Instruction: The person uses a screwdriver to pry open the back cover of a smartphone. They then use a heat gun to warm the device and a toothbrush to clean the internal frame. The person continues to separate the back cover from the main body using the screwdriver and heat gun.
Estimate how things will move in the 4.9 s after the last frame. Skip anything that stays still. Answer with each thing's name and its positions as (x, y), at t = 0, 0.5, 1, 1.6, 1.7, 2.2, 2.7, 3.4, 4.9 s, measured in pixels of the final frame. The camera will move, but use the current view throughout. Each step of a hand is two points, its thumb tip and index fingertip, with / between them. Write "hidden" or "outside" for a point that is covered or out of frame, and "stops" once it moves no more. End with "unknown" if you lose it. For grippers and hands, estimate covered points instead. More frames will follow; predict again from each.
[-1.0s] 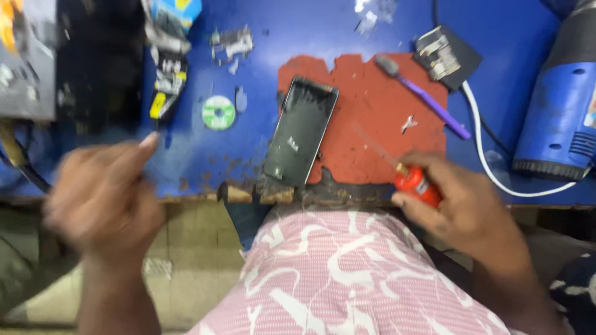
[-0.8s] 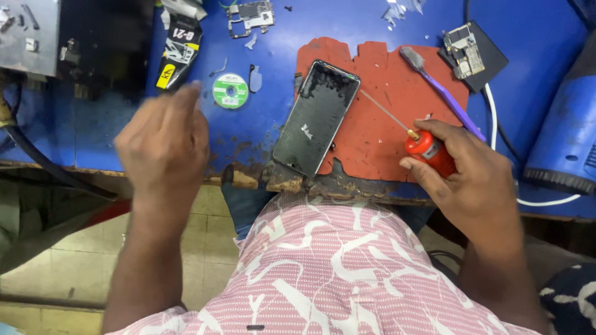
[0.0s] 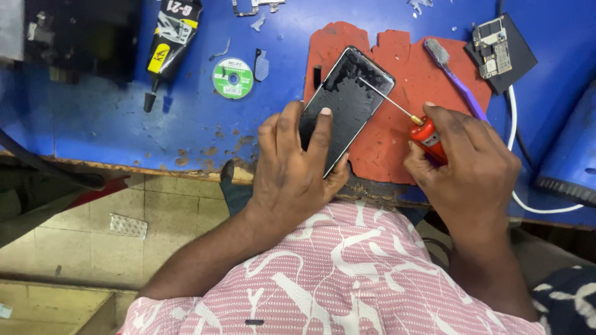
black smartphone: (339, 112) (347, 113) (348, 113) (350, 107) (352, 106) (351, 105) (350, 104) (349, 101) (357, 105)
red-handled screwdriver tool: (428, 136) (427, 143) (429, 147) (441, 142) (441, 143) (438, 147) (436, 151) (437, 154) (436, 136)
left hand: (342, 157)/(324, 110) (345, 158)/(330, 116) (347, 156)/(331, 117) (350, 154)/(333, 115) (350, 154)/(333, 114) (350, 153)/(334, 113) (351, 152)/(333, 114) (349, 151)/(331, 112) (351, 154)/(337, 115)
right hand: (419, 143)/(430, 108) (421, 147)/(429, 113) (421, 149)/(431, 119) (436, 147)/(445, 116) (437, 145)/(445, 114) (431, 151)/(442, 120) (427, 154)/(440, 123) (429, 157)/(441, 128) (428, 142)/(443, 113)

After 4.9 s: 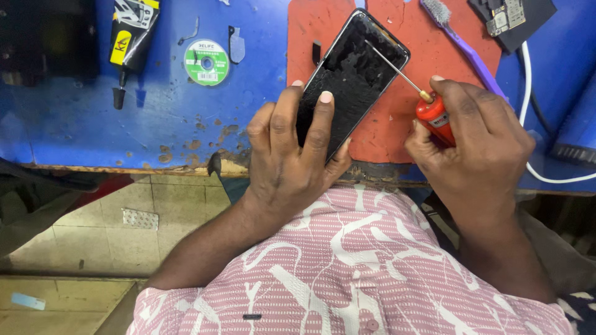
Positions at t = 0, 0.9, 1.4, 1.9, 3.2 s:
red-handled screwdriver tool: (433, 114) (413, 126) (429, 111) (426, 115) (419, 123)
right hand: (426, 120)/(441, 88) (410, 130)/(422, 94) (425, 118)/(437, 84) (422, 119)/(435, 87) (411, 127)/(420, 92)

